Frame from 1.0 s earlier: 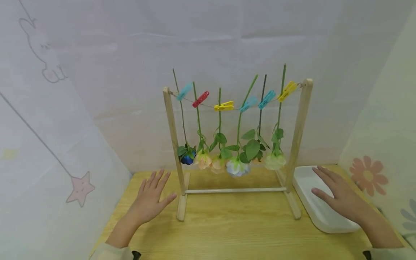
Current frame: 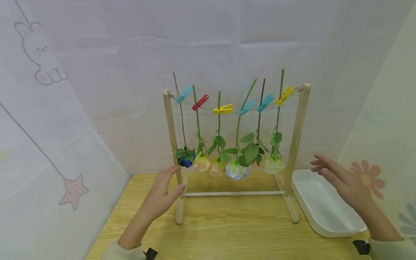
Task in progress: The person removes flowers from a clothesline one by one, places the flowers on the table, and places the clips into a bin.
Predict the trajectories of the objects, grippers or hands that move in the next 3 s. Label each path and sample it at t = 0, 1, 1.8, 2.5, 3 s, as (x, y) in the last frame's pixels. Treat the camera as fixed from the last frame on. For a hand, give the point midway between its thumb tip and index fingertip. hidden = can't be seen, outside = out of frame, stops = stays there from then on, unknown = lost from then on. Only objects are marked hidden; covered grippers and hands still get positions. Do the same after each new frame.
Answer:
left hand: (178, 176) (203, 164) (222, 147) (253, 133) (270, 124)
right hand: (312, 163) (320, 142) (316, 121) (313, 97) (303, 83)

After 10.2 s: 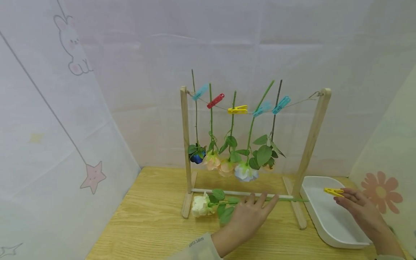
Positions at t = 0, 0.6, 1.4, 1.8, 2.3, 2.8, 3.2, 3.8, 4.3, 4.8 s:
cream white rose: (233, 201) (222, 199) (222, 203) (223, 204) (224, 204) (223, 209) (218, 208) stops
yellow clothespin: (334, 192) (328, 193) (325, 194) (322, 195) (319, 196) (318, 203) stops
left hand: (265, 203) (258, 207) (254, 208) (254, 210) (255, 211) (255, 214) (255, 210) (256, 202) (253, 190) (251, 171)
right hand: (337, 197) (331, 198) (327, 197) (320, 197) (318, 198) (320, 197) (325, 191) (323, 177) (323, 169) (323, 156)

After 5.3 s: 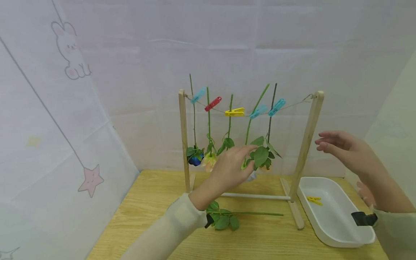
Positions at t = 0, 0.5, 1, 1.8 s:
left hand: (251, 154) (256, 141) (260, 131) (267, 123)
right hand: (315, 142) (308, 130) (298, 117) (280, 105)

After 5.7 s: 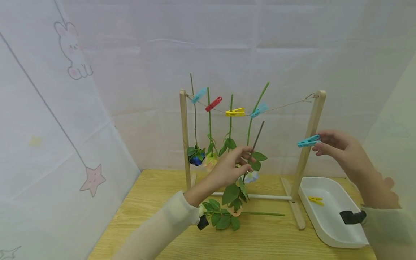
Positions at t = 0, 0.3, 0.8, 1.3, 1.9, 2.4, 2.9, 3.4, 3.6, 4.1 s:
peach rosebud with dark stem: (242, 181) (237, 186) (228, 192) (219, 200) (207, 185) (206, 191) (209, 197) (211, 199) stops
teal clothespin: (309, 142) (314, 146) (323, 154) (329, 160) (333, 167) (336, 176) (338, 186) (339, 191) (338, 193) (335, 195)
left hand: (248, 158) (244, 162) (237, 166) (234, 171) (230, 179) (232, 187) (237, 194) (240, 200) (241, 201) (241, 205)
right hand: (311, 142) (316, 147) (325, 155) (332, 162) (336, 168) (339, 179) (341, 188) (342, 193) (341, 194) (338, 196)

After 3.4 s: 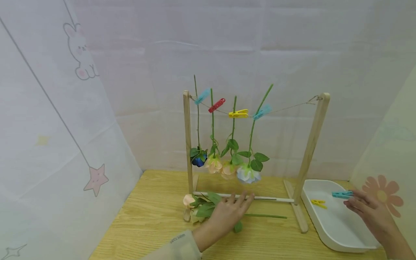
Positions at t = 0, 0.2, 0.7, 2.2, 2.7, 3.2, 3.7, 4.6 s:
teal clothespin: (343, 194) (341, 196) (339, 198) (335, 201) (324, 214) stops
left hand: (242, 201) (243, 203) (243, 206) (248, 208) (249, 204) (247, 194) (245, 184) (246, 153)
right hand: (345, 196) (345, 197) (341, 199) (338, 202) (336, 202) (333, 193) (329, 181) (320, 159)

